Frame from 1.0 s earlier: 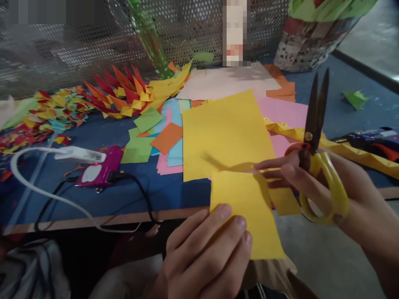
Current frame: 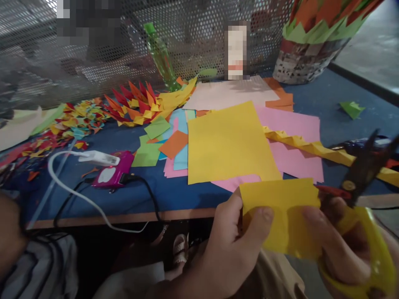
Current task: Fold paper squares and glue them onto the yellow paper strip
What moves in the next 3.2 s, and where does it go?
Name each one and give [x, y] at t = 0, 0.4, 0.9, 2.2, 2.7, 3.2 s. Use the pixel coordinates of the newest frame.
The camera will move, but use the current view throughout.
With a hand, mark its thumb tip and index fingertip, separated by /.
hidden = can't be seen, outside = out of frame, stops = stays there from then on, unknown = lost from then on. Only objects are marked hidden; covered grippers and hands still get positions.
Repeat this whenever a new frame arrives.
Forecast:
scissors with red and yellow handles: [349, 195] [330, 200] [333, 198] hidden hidden [332, 185]
medium yellow paper piece: [282, 216] [279, 218] [276, 214] [268, 215] [266, 213] [267, 218]
left hand: [269, 208]/[272, 204] [255, 208]/[257, 197] [253, 203]/[259, 201] [245, 197]/[240, 226] [225, 190]/[246, 219] [254, 211]/[244, 227]
right hand: [297, 221]/[304, 215] [289, 210]/[292, 204] [282, 214]/[295, 207] unknown

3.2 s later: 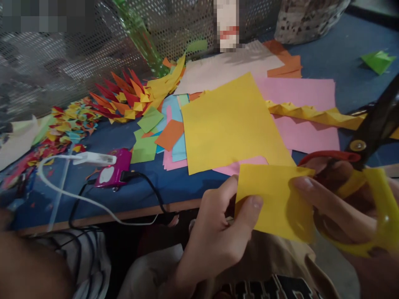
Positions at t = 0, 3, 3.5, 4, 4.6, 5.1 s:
scissors with red and yellow handles: [355, 156] [347, 219] [354, 214] [363, 208] [356, 206] [350, 210]
medium yellow paper piece: [276, 201] [285, 158] [289, 165] [298, 168] [296, 167] [294, 168]
left hand: [260, 196]/[251, 212] [281, 162]/[279, 209] [288, 165]/[279, 212] [298, 171]/[287, 216] [297, 168]/[285, 214] [291, 170]/[280, 213]
right hand: [298, 185]/[305, 181] [333, 242]/[331, 259] unknown

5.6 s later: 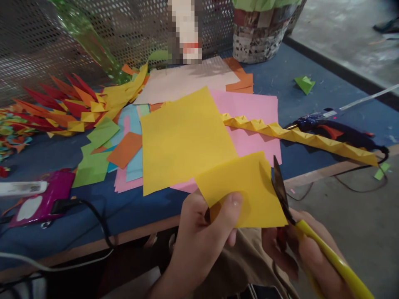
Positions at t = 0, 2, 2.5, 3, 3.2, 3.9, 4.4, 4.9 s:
scissors with red and yellow handles: hidden [245, 161] [281, 64] [263, 68] [218, 109] [200, 141] stops
medium yellow paper piece: [243, 191] [165, 173] [160, 165] [96, 160] [65, 168] [198, 183] [201, 202] [201, 196]
small yellow paper square: hidden hidden hidden [141, 164] [125, 161] [127, 167] stops
left hand: [238, 191]/[227, 240] [165, 181]/[162, 192] [138, 168]/[139, 161] [89, 166]/[75, 148] [63, 166]/[77, 158] [184, 174]/[191, 173] [198, 219]/[199, 189] [188, 205]/[194, 188]

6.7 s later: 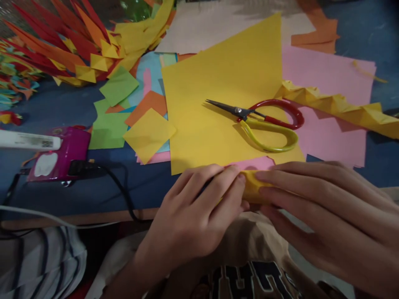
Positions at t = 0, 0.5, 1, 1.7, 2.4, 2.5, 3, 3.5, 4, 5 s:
medium yellow paper piece: [249, 187] [249, 182] [247, 184] [248, 184] [239, 184] [239, 185] [246, 185] [252, 196] [242, 178] [245, 170]
left hand: [238, 201]/[243, 177] [237, 198]/[242, 180] [233, 200]/[244, 187] [240, 204]/[238, 201] [199, 189]/[218, 193] [198, 190]/[216, 195] [232, 202]/[241, 184] [228, 196]/[248, 173] [233, 200]/[242, 199] [238, 178]/[236, 182]
right hand: [277, 208]/[264, 194] [273, 203]/[261, 192] [272, 202]/[262, 190] [274, 204]/[263, 193] [277, 189]/[269, 181] [277, 188]/[270, 181] [271, 201]/[261, 185] [282, 205]/[276, 182] [275, 189]/[263, 179] [276, 218]/[251, 204]

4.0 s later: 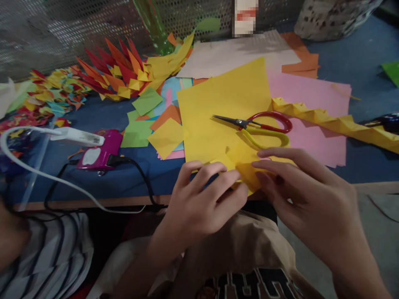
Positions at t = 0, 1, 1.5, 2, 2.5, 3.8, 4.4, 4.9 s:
medium yellow paper piece: [242, 170] [245, 165] [245, 166] [248, 192] [228, 187] [248, 180] stops
left hand: [235, 188]/[242, 186] [239, 171]/[237, 175] [234, 201]/[238, 181] [235, 198]/[237, 197] [218, 182]/[230, 174] [241, 171]/[247, 162] [227, 174]/[238, 162] [230, 179]/[237, 165]
right hand: [269, 179]/[258, 169] [272, 206]/[250, 193] [272, 201]/[249, 190] unknown

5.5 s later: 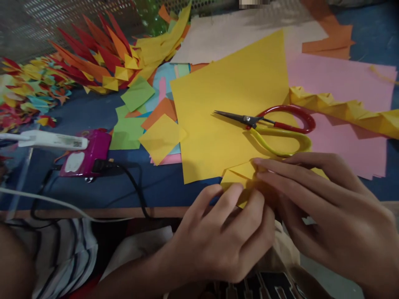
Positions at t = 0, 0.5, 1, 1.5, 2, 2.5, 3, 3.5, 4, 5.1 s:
medium yellow paper piece: [244, 181] [244, 175] [243, 172] [241, 170] [237, 172] [235, 175] [237, 183] [238, 174] [237, 172] [238, 178]
left hand: [256, 230]/[268, 213] [237, 193]/[238, 195] [234, 180]/[233, 187] [228, 193]/[242, 185] [228, 204]/[240, 191] [219, 218]/[240, 193] [227, 208]/[230, 181] [236, 188]/[232, 190] [227, 194]/[233, 184] [227, 177]/[226, 161]
right hand: [278, 199]/[260, 173] [281, 207]/[259, 192] [280, 213]/[257, 193] [279, 212]/[259, 203] [281, 209]/[258, 194] [278, 212]/[257, 198] [265, 207]/[253, 195] [259, 212]/[247, 201] [260, 222]/[240, 204] [260, 183]/[255, 175]

